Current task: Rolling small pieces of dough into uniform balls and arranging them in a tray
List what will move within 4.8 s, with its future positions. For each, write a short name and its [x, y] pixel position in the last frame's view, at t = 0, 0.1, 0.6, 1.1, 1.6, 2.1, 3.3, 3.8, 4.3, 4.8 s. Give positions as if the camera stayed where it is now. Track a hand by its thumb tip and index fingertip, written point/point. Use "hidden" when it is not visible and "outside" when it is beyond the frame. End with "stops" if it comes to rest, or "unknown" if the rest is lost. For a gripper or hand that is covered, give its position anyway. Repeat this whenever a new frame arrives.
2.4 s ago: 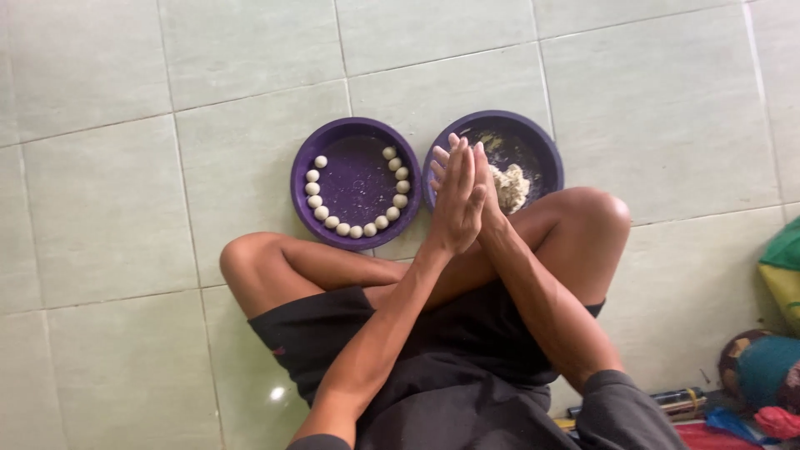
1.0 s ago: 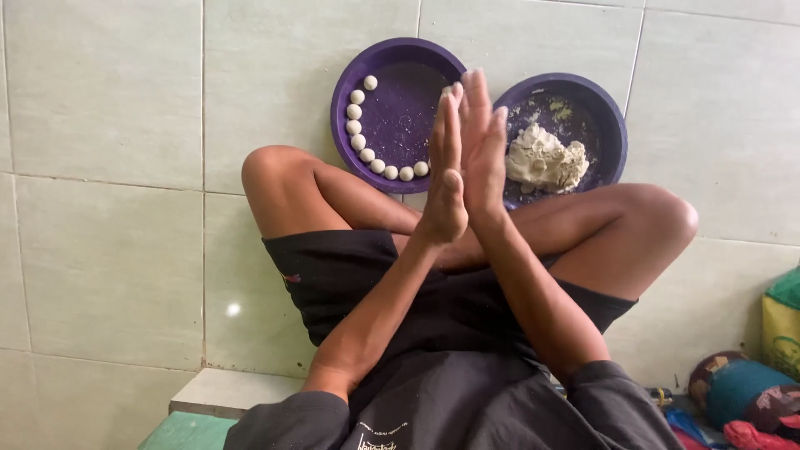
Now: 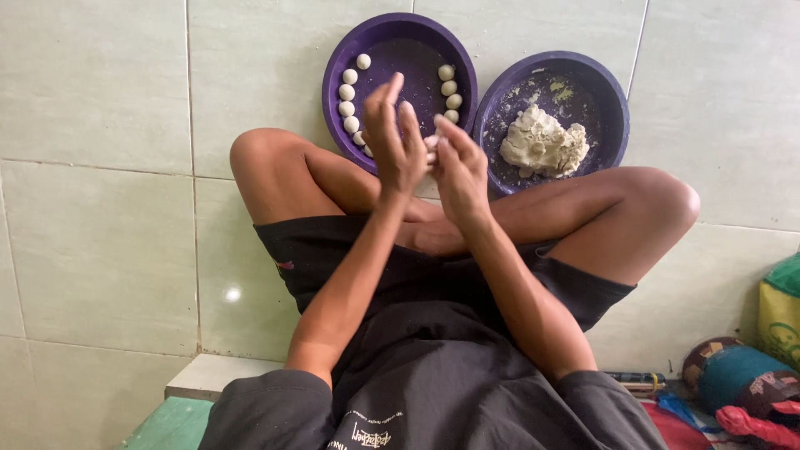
small white dough ball: [431, 144] hidden hidden hidden hidden hidden hidden hidden [467, 146] [481, 138]
left hand: [400, 109]/[395, 80] [363, 94]/[359, 69] [326, 82]/[323, 53] [331, 78]/[329, 54] [466, 104]/[459, 71] [463, 117]/[458, 71] [473, 146]/[466, 81] [496, 142]/[483, 86] [465, 119]/[493, 98] [488, 138]/[505, 110]
right hand: [437, 143]/[434, 122] [430, 112]/[417, 103] [388, 75]/[373, 61] [387, 66]/[374, 52] [448, 112]/[456, 80] [464, 125]/[466, 95] [499, 137]/[486, 114] [517, 110]/[494, 91] [464, 154]/[458, 142] [490, 142]/[481, 137]

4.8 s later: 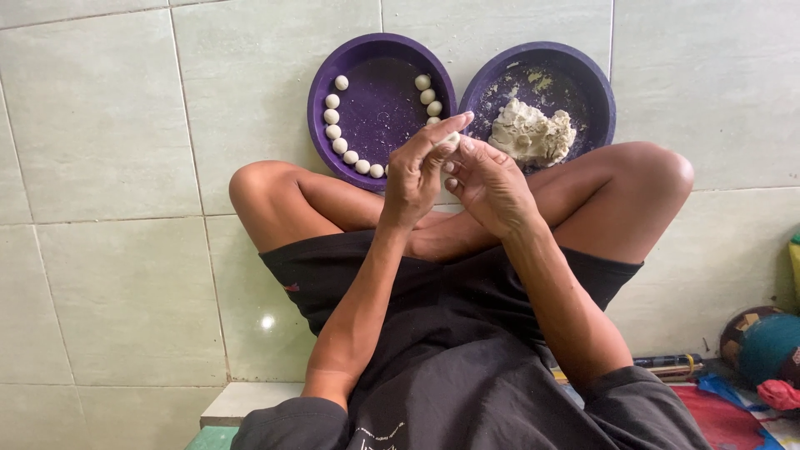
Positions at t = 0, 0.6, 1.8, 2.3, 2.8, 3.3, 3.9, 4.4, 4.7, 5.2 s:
small white dough ball: [449, 141] [423, 140] hidden hidden hidden hidden hidden [422, 180] [427, 188] [435, 173]
left hand: [452, 141]/[464, 112] [406, 127]/[438, 132] [439, 157]/[436, 90] [424, 169]/[422, 85] [415, 179]/[405, 103] [383, 169]/[361, 97] [405, 183]/[390, 100] [401, 165]/[397, 84] [401, 171]/[400, 93] [404, 171]/[409, 101]
right hand: [461, 144]/[452, 140] [477, 127]/[470, 120] [471, 136]/[439, 112] [482, 134]/[448, 108] [469, 119]/[430, 92] [430, 126]/[384, 91] [462, 132]/[418, 83] [462, 136]/[417, 93] [469, 136]/[423, 97] [500, 98]/[457, 66]

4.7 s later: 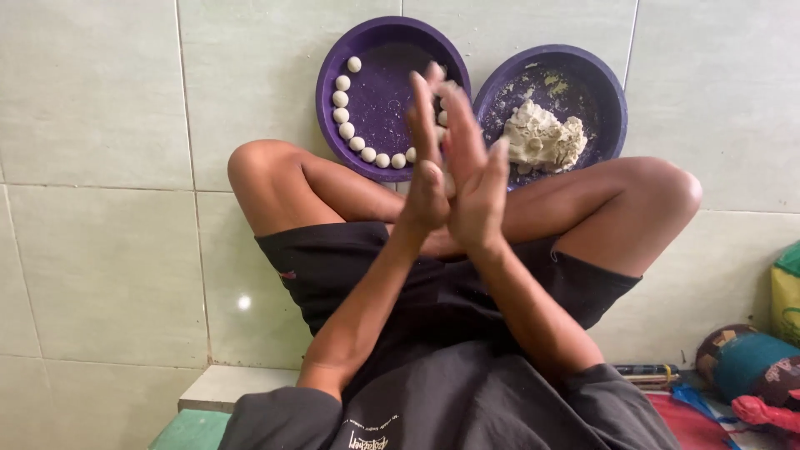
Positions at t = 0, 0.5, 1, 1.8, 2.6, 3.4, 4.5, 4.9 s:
small white dough ball: [448, 184] [456, 169] [451, 134] hidden hidden hidden [361, 61] [362, 56]
left hand: [425, 165]/[428, 82] [429, 166]/[437, 91] [414, 145]/[437, 79] [431, 124]/[440, 83] [448, 189]/[449, 104] [425, 161]/[419, 85] [343, 79]/[351, 56] [343, 80]/[348, 61]
right hand: [499, 135]/[450, 89] [531, 98]/[488, 59] [453, 142]/[461, 110] [461, 155]/[467, 116] [472, 140]/[455, 103] [438, 167]/[431, 145] [373, 68]/[357, 69] [373, 71]/[364, 42]

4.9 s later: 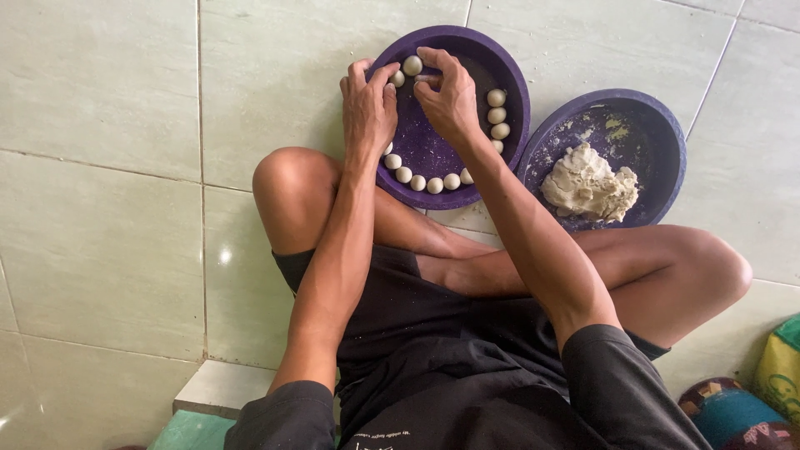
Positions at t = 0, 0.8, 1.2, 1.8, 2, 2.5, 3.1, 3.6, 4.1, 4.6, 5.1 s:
small white dough piece: hidden hidden [620, 185] [646, 176] [673, 169] hidden hidden hidden [641, 180] [628, 183] [616, 186]
left hand: [387, 87]/[396, 65] [549, 144]/[561, 118] [583, 191]/[605, 165] [578, 188]/[600, 158] [577, 190]/[598, 159] [576, 189]/[600, 161] [575, 191]/[598, 161] [629, 192]/[622, 169] [635, 188]/[639, 161] [610, 187]/[638, 169] [611, 179]/[623, 168]
right hand: [424, 84]/[419, 48] [639, 139]/[628, 130] [612, 184]/[623, 180] [649, 182]/[643, 172] [681, 169]/[663, 174] [640, 173]/[636, 166] [664, 168]/[636, 172] [711, 146]/[698, 180] [677, 151]/[649, 140] [714, 172]/[637, 142] [703, 166]/[637, 142]

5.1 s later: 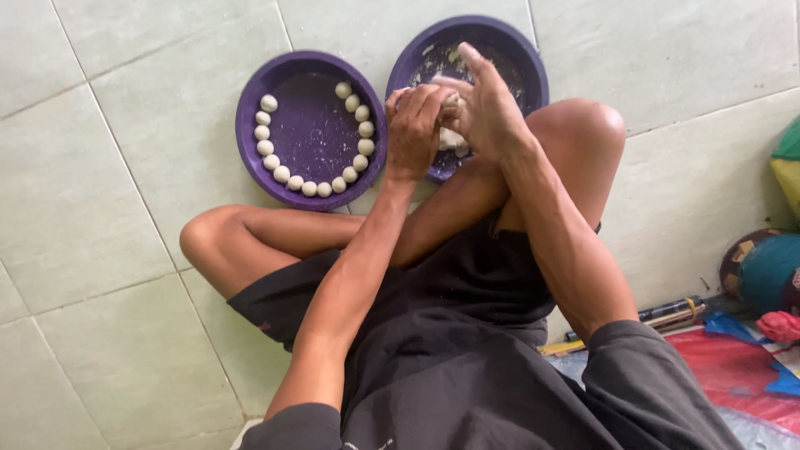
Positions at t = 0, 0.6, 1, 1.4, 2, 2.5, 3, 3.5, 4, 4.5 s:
small white dough piece: [450, 104] [446, 83] [402, 90] [408, 88] hidden hidden hidden [440, 84] [439, 89] [438, 95]
left hand: [450, 100]/[450, 86] [439, 97]/[437, 60] [406, 84]/[414, 65] [407, 84]/[396, 49] [431, 75]/[433, 35] [469, 82]/[454, 29] [468, 61]/[463, 11] [409, 64]/[405, 26] [449, 67]/[425, 36] [415, 73]/[424, 40]
right hand: [468, 47]/[451, 59] [447, 77]/[447, 76] [451, 91]/[451, 74] [462, 89]/[449, 67] [442, 58]/[405, 58] [452, 62]/[411, 62] [449, 69]/[427, 61] [450, 72]/[445, 52] [461, 65]/[434, 51] [477, 55]/[448, 48]

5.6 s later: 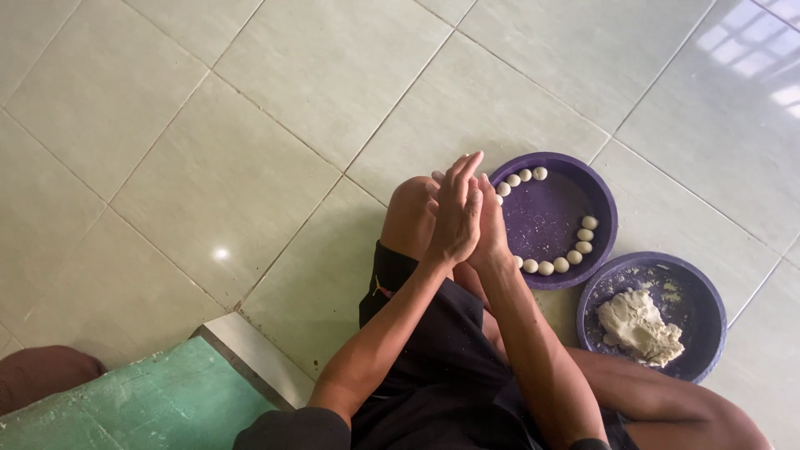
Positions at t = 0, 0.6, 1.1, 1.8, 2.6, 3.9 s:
left hand: [475, 189]/[481, 154] [470, 191]/[480, 157] [468, 191]/[480, 160] [468, 191]/[482, 160] [470, 190]/[484, 162] [503, 198]/[513, 170]
right hand: [475, 182]/[458, 170] [464, 195]/[465, 173] [463, 200]/[464, 177] [464, 202]/[465, 181] [464, 201]/[464, 181] [517, 193]/[493, 175]

